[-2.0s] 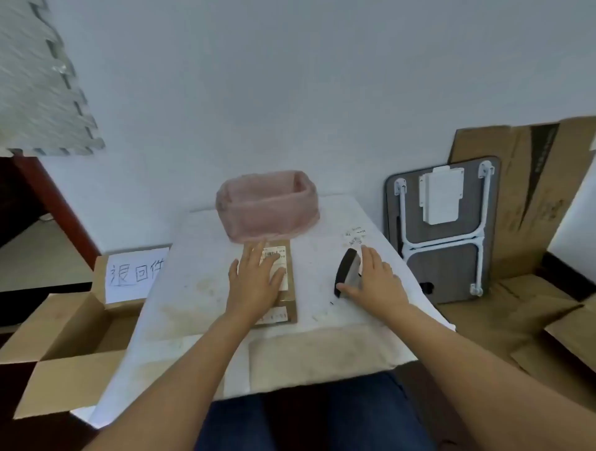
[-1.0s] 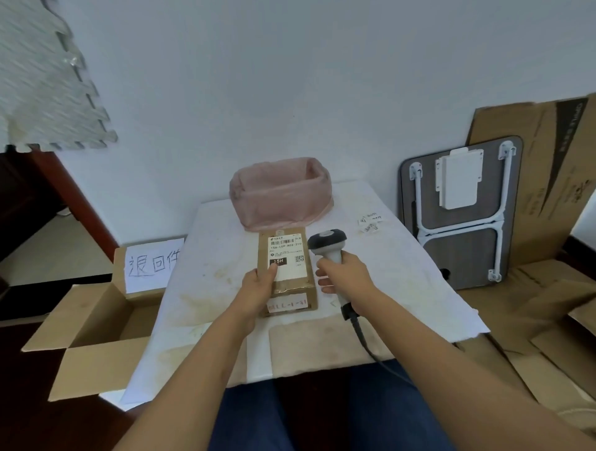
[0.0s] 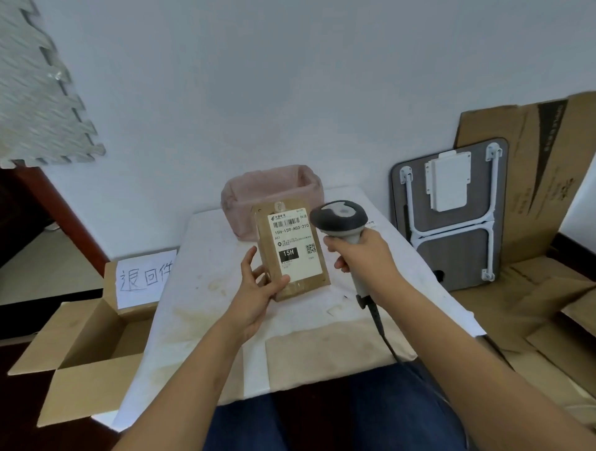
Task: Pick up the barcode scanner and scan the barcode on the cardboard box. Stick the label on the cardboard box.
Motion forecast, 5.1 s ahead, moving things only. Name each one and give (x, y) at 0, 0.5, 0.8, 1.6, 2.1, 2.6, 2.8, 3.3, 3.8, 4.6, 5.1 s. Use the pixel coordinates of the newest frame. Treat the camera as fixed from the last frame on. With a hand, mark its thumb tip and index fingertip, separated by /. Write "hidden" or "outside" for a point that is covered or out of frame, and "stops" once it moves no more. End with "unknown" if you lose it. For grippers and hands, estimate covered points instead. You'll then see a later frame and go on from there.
small cardboard box with shipping label: (292, 248) (281, 254) (281, 256) (279, 256) (279, 255) (280, 255) (286, 255) (290, 254) (290, 254) (301, 278) (301, 281)
gray and black barcode scanner: (346, 232) (323, 270) (324, 275) (322, 275) (321, 275) (323, 274) (330, 263) (369, 274) (372, 274) (381, 282) (381, 282)
left hand: (289, 280)/(258, 247) (290, 284)/(263, 252) (291, 286)/(263, 253) (291, 285)/(263, 252) (290, 285)/(263, 252) (290, 285)/(263, 252) (289, 284)/(262, 252) (289, 283)/(263, 251) (291, 283)/(264, 251) (294, 283)/(282, 279) (289, 245)/(277, 234)
right hand: (329, 237)/(332, 245) (308, 279)/(315, 290) (307, 284)/(317, 298) (303, 281)/(313, 292) (300, 279)/(313, 290) (303, 277)/(311, 294) (312, 268)/(323, 277) (373, 289)/(378, 275) (363, 292)/(380, 266) (389, 230)/(387, 224) (376, 229)/(372, 225)

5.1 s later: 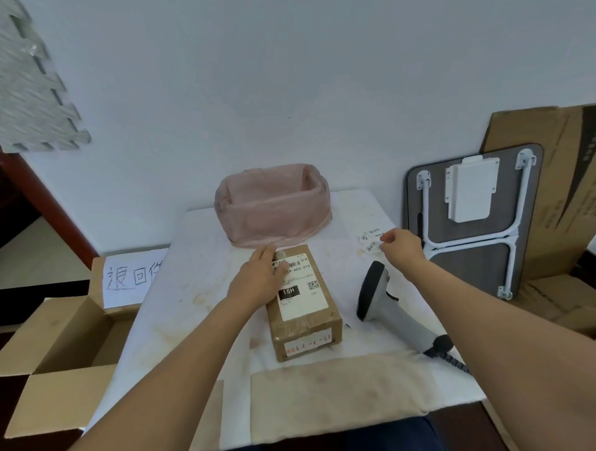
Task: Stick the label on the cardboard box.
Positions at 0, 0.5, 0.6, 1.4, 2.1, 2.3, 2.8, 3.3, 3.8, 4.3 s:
small white handwritten label: (374, 245) (372, 242) (374, 242) (353, 227) (296, 294) (295, 298) (300, 303) (305, 313) (307, 305) (307, 305)
left hand: (286, 260)/(274, 245) (283, 257)/(275, 249) (284, 256)/(275, 249) (292, 243)/(292, 232) (283, 285)/(286, 281) (284, 286)/(287, 283) (286, 293)/(292, 283) (304, 305)/(312, 298) (305, 304)/(309, 304) (301, 299)/(309, 298)
right hand: (388, 245)/(383, 239) (374, 247)/(371, 235) (376, 246)/(373, 235) (357, 224)/(356, 222) (316, 289)/(304, 295) (309, 296)/(299, 299) (312, 302)/(305, 305) (311, 305)/(304, 303) (311, 300)/(311, 296) (313, 301)/(312, 300)

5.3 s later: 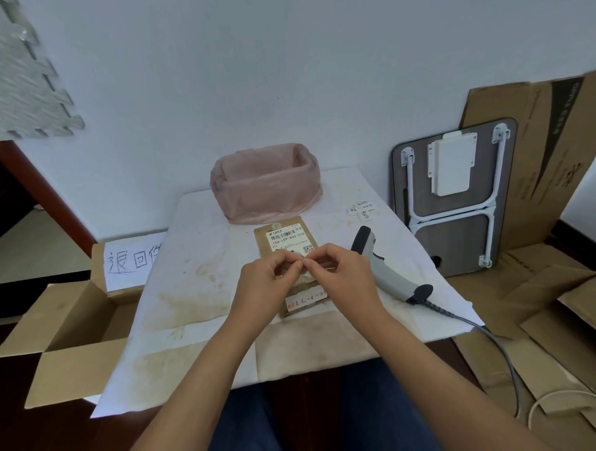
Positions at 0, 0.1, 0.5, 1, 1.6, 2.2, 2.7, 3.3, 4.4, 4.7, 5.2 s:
left hand: (300, 262)/(308, 263) (300, 262)/(307, 263) (302, 259)/(311, 262) (296, 253)/(299, 248) (296, 250)/(302, 241) (303, 251)/(308, 247) (305, 253)/(311, 249) (306, 256)/(311, 259) (306, 257)/(311, 259) (306, 253)/(309, 252) (302, 251)/(308, 253)

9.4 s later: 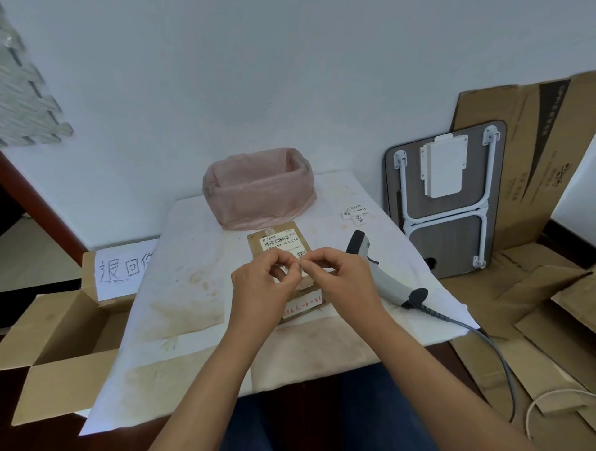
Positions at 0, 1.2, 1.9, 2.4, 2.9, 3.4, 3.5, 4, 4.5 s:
left hand: (298, 262)/(300, 269) (300, 259)/(298, 248) (294, 262)/(298, 262) (292, 259)/(296, 255) (292, 257)/(291, 242) (298, 260)/(301, 254) (302, 265)/(309, 261) (294, 264)/(299, 261) (292, 256)/(299, 258)
right hand: (304, 263)/(299, 264) (312, 262)/(307, 266) (310, 264)/(302, 264) (306, 262)/(299, 279) (303, 269)/(305, 276) (303, 267)/(303, 274) (304, 265)/(300, 272) (301, 264)/(302, 263) (303, 262)/(299, 259)

